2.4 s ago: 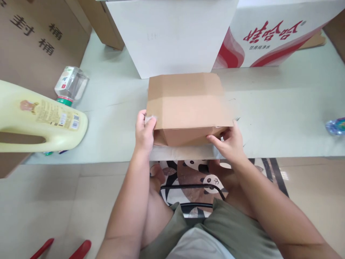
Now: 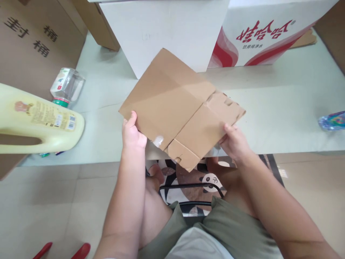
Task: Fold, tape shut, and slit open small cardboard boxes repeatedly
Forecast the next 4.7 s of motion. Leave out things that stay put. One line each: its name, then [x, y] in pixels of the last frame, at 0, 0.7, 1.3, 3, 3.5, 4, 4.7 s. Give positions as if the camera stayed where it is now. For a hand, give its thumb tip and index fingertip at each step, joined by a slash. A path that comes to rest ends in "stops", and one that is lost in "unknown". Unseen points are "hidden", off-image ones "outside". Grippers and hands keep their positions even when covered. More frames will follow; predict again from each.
small brown cardboard box: [99, 24] [99, 24] [99, 24] [99, 24] [101, 46] [198, 131] [193, 123]
left hand: [135, 109]/[136, 108] [124, 113]/[141, 115] [126, 110]/[143, 112] [83, 116]/[105, 116] [75, 118]/[100, 117] [61, 123]/[69, 113] [134, 151]/[158, 110]

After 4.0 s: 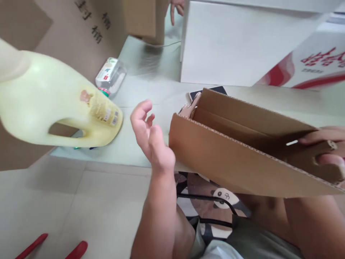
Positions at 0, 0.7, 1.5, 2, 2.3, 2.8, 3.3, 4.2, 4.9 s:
small brown cardboard box: [251, 147] [242, 137] [248, 138] [252, 140] [250, 138] [247, 135] [246, 139] [242, 142] [242, 142]
left hand: [152, 122]/[159, 112] [242, 173]/[258, 126] [239, 176]/[254, 122] [254, 181]/[264, 141] [249, 161]/[262, 143] [251, 154]/[254, 128] [253, 162]/[245, 118] [246, 151]/[251, 134] [240, 145]/[248, 136]
right hand: [319, 159]/[313, 170] outside/[315, 151] outside/[329, 181] outside/[318, 178] outside/[323, 161] [325, 163]/[336, 148] [310, 162]/outside [317, 163]/[306, 152] [342, 171]/[304, 154]

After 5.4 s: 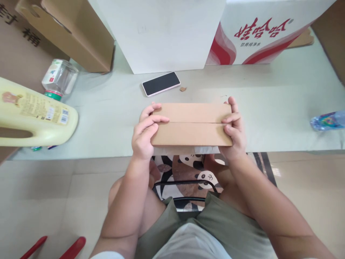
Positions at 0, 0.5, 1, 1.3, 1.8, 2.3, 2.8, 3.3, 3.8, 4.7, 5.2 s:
small brown cardboard box: [191, 124] [191, 125] [190, 123] [185, 121] [173, 113] [176, 113] [196, 118] [188, 119] [192, 123] [181, 124] [181, 124]
white utility knife: hidden hidden hidden hidden hidden hidden hidden hidden hidden [218, 130] [222, 123]
left hand: [156, 126]/[167, 121] [154, 127]/[166, 122] [151, 126]/[162, 120] [144, 123]/[155, 117] [127, 114]/[137, 112] [130, 115]/[135, 112] [154, 116]/[164, 126] [159, 117]/[167, 122] [170, 124]/[172, 126] [164, 133]/[176, 122] [165, 137]/[178, 122]
right hand: [223, 129]/[222, 127] [223, 128]/[222, 126] [231, 132]/[227, 111] [225, 136]/[224, 108] [205, 148]/[213, 112] [214, 148]/[219, 118] [226, 128]/[248, 101] [207, 141]/[211, 114] [209, 145]/[205, 124] [217, 128]/[219, 122] [223, 126]/[214, 116]

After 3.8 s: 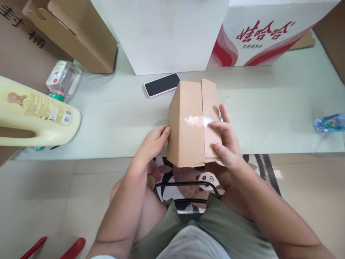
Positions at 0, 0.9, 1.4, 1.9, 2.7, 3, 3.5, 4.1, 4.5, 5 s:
small brown cardboard box: [194, 124] [183, 125] [184, 125] [187, 122] [180, 121] [182, 120] stops
white utility knife: hidden [221, 131] [224, 125] [221, 132] [209, 155] [209, 152] [211, 151] [215, 151] [226, 159] [233, 159]
left hand: [172, 125]/[174, 127] [167, 134]/[179, 123] [168, 137]/[181, 123] [175, 135]/[177, 122] [174, 138]/[179, 123] [177, 136]/[183, 122] stops
right hand: [212, 146]/[207, 125] [219, 130]/[221, 124] [225, 127]/[216, 117] unknown

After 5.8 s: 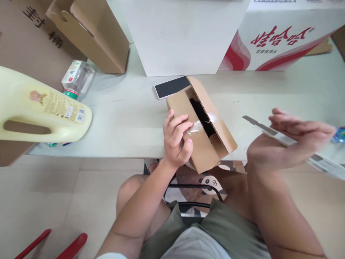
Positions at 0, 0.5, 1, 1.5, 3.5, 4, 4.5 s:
small brown cardboard box: [201, 125] [201, 126] [195, 125] [193, 111] [188, 129] [200, 137] [209, 161]
white utility knife: [296, 147] [230, 122] [222, 127] stops
left hand: [190, 139]/[193, 126] [190, 139]/[193, 127] [181, 140]/[186, 125] [156, 117]/[168, 113] [152, 118]/[150, 125] [159, 119]/[155, 122] [174, 137]/[171, 133]
right hand: [316, 133]/[285, 134] [220, 130]/[229, 119] [213, 126]/[208, 129] [228, 119]/[220, 119] [239, 124]/[236, 124] unknown

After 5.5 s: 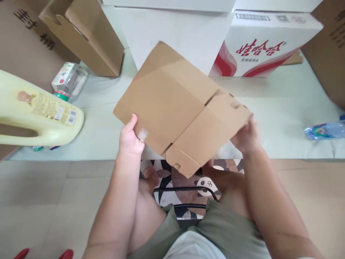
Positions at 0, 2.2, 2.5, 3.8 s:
small brown cardboard box: [86, 37] [86, 37] [86, 37] [193, 126]
left hand: [136, 112]/[137, 111] [102, 119]/[108, 121] [75, 118]/[86, 120] [137, 119]/[149, 113]
right hand: [247, 114]/[229, 122] [167, 72]/[161, 62] [89, 63]/[76, 53] [228, 151]/[220, 136]

